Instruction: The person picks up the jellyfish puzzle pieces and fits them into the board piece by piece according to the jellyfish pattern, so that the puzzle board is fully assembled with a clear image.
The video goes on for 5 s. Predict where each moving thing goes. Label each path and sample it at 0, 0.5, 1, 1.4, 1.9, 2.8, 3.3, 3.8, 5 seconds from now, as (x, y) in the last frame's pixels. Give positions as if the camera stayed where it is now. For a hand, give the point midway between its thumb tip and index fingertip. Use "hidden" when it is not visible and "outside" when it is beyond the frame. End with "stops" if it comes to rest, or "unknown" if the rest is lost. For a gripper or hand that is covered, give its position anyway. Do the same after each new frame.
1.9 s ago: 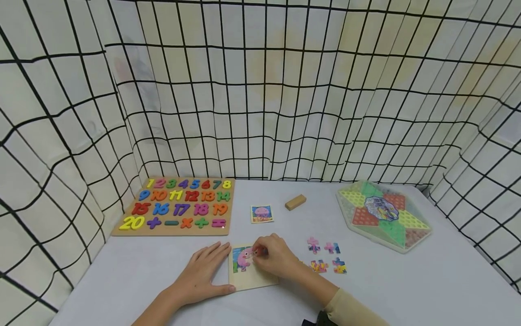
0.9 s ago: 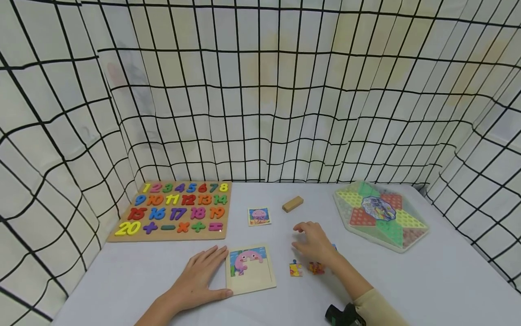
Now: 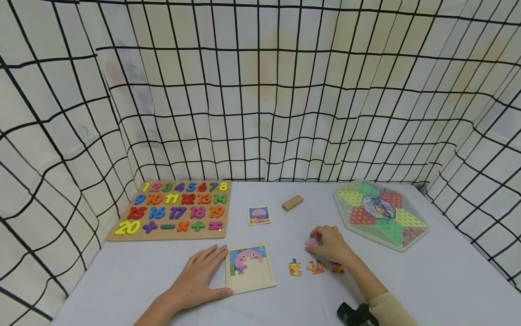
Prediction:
pink jellyfish face and tentacles puzzle piece: (311, 244) (310, 241) (303, 243) (294, 243) (280, 247) (253, 260) (250, 263) stops
right hand: (298, 242) (297, 241) (293, 236) (283, 237) (270, 241) (245, 254) (241, 258) stops

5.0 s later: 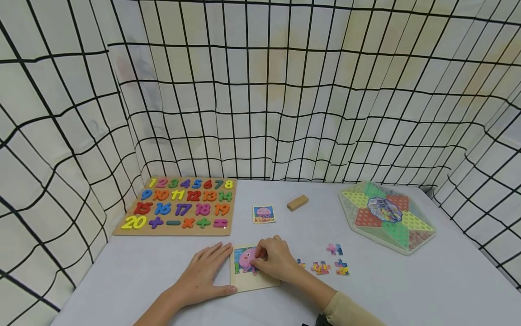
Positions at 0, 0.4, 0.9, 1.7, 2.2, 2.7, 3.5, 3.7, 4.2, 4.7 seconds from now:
pink and blue puzzle piece: (335, 249) (335, 249) (335, 249) (335, 249) (335, 249) (336, 250) (336, 249) (336, 250) (333, 249) (318, 246)
right hand: (244, 260) (251, 256) (270, 246) (302, 240) (319, 244) (325, 249) (324, 249) (324, 249) (321, 244) (306, 241)

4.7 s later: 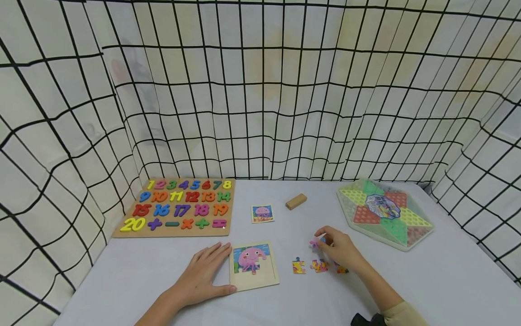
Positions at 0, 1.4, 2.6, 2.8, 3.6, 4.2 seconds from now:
pink and blue puzzle piece: (317, 244) (267, 255) (265, 260) stops
right hand: (305, 239) (259, 250) (251, 257) (251, 258) (254, 258) (273, 252)

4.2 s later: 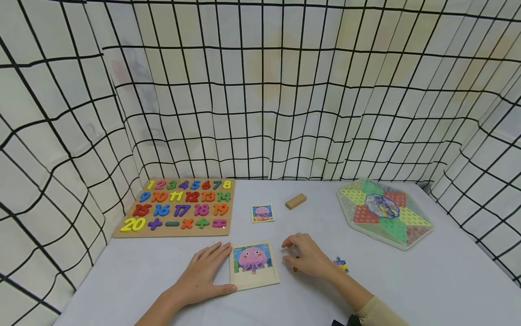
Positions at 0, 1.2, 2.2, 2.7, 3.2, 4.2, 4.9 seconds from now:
yellow corner puzzle piece: (296, 268) (298, 266) (295, 264) (282, 263) (262, 266) (241, 276) (240, 279)
right hand: (273, 252) (288, 264) (282, 262) (270, 261) (252, 261) (230, 269) (228, 271)

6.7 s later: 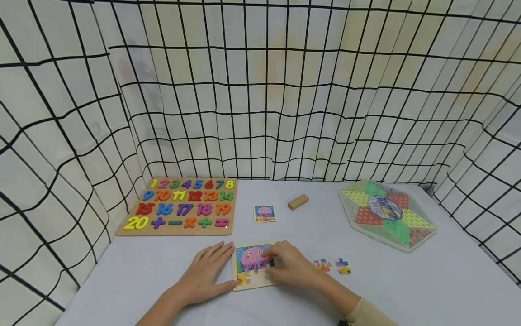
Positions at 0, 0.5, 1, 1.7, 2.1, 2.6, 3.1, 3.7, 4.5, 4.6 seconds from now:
orange, yellow and pink puzzle piece: (322, 265) (322, 265) (322, 265) (322, 266) (322, 265) (317, 263) (303, 262) (282, 263) (261, 269) (259, 270)
right hand: (254, 264) (276, 259) (296, 260) (312, 265) (313, 264) (306, 258) (292, 256) (271, 257) (250, 264) (247, 266)

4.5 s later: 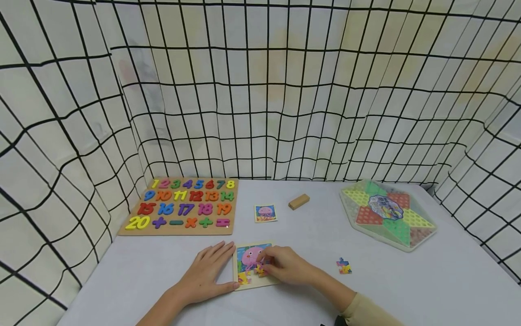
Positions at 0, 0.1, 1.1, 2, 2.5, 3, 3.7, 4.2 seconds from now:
orange, yellow and pink puzzle piece: (262, 269) (260, 270) (254, 275) stops
right hand: (251, 264) (248, 265) (245, 272) (245, 272) (250, 271) (269, 263) (300, 258) (322, 257)

